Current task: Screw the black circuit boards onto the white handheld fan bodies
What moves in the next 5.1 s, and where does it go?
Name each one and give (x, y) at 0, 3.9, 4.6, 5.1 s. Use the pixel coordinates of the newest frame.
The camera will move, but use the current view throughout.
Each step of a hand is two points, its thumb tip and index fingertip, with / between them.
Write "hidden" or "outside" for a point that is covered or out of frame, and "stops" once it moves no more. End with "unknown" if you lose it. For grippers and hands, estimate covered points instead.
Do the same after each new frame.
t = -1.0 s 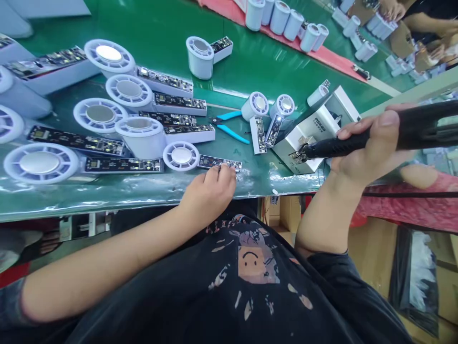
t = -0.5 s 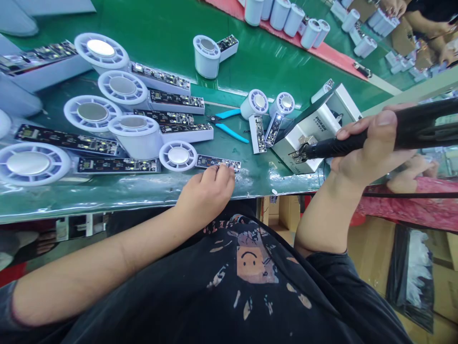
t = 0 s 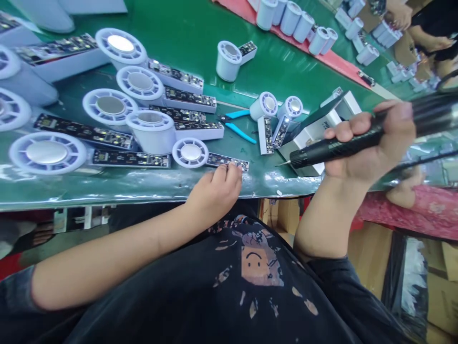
black electric screwdriver: (376, 130) (376, 199) (415, 175) (392, 150)
white handheld fan with circuit board: (203, 156) (251, 62) stops
left hand: (237, 178)/(240, 169) (198, 175)/(217, 186) (241, 186)/(249, 177) (245, 187)/(251, 176)
right hand: (401, 98)/(375, 113) (446, 216)/(432, 186) outside (408, 132)/(409, 130)

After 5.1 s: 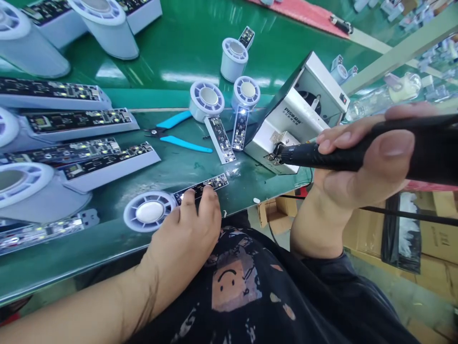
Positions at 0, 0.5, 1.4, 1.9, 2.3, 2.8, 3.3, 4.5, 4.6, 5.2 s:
black electric screwdriver: (372, 153) (344, 133) (254, 147) (250, 143) (301, 145) (358, 147) (277, 178) (263, 185) (267, 171) (377, 156)
left hand: (205, 215)/(212, 196) (207, 215)/(217, 192) (204, 206)/(214, 190) (205, 205)/(212, 188) (202, 206)/(212, 189) (203, 205)/(216, 186) (203, 206)/(213, 189) (208, 207)/(217, 191) (207, 206)/(216, 191) (203, 206)/(218, 187)
right hand: (394, 124)/(395, 117) (338, 105)/(337, 116) (237, 107)/(259, 122) (210, 141)/(225, 127) unknown

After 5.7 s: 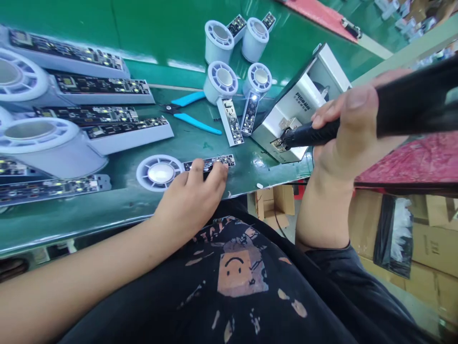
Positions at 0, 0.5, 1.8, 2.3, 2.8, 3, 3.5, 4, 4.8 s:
black electric screwdriver: (369, 113) (266, 117) (163, 53) (301, 119) (374, 154) (389, 142) (377, 115) (265, 116) hidden
white handheld fan with circuit board: (176, 170) (188, 168) (183, 165) (153, 165) (148, 168) (150, 167) (149, 168) (165, 163) (174, 160)
left hand: (213, 181)/(224, 166) (219, 184)/(225, 166) (218, 189)/(223, 169) (200, 198)/(203, 182) (203, 193)/(204, 183) (204, 194)/(207, 187) (204, 193)/(203, 186) (202, 192)/(206, 180) (202, 193)/(214, 180)
right hand: (356, 86)/(360, 91) (300, 36)/(280, 69) unknown

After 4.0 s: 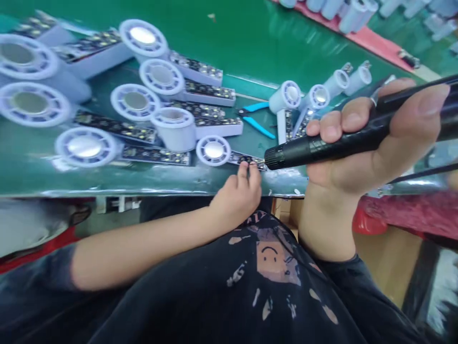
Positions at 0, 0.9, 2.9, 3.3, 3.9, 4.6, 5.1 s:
black electric screwdriver: (365, 132) (260, 119) hidden (413, 204) outside outside (372, 129)
white handheld fan with circuit board: (226, 155) (231, 154) (232, 20) stops
white handheld fan with circuit board: hidden hidden outside (228, 169) (236, 160) (232, 160) (228, 163)
left hand: (253, 185)/(254, 176) (251, 186)/(259, 178) outside (205, 188)/(233, 165) (236, 169)/(250, 164) (253, 174)/(258, 163) (250, 177)/(256, 168)

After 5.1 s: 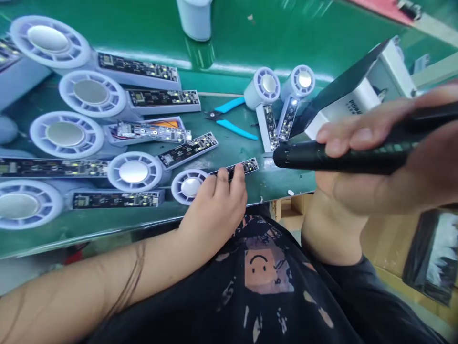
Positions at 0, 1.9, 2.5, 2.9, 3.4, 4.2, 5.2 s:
black electric screwdriver: (369, 148) (323, 108) outside (406, 161) (345, 154) (327, 157) (418, 151)

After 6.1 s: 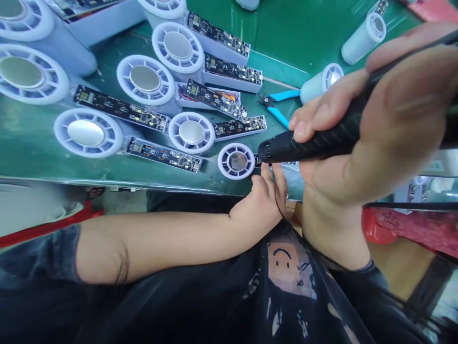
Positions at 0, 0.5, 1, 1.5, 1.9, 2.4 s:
black electric screwdriver: hidden hidden outside outside outside (369, 143)
white handheld fan with circuit board: (248, 161) (247, 158) (247, 156) (242, 154) (244, 154) (247, 151)

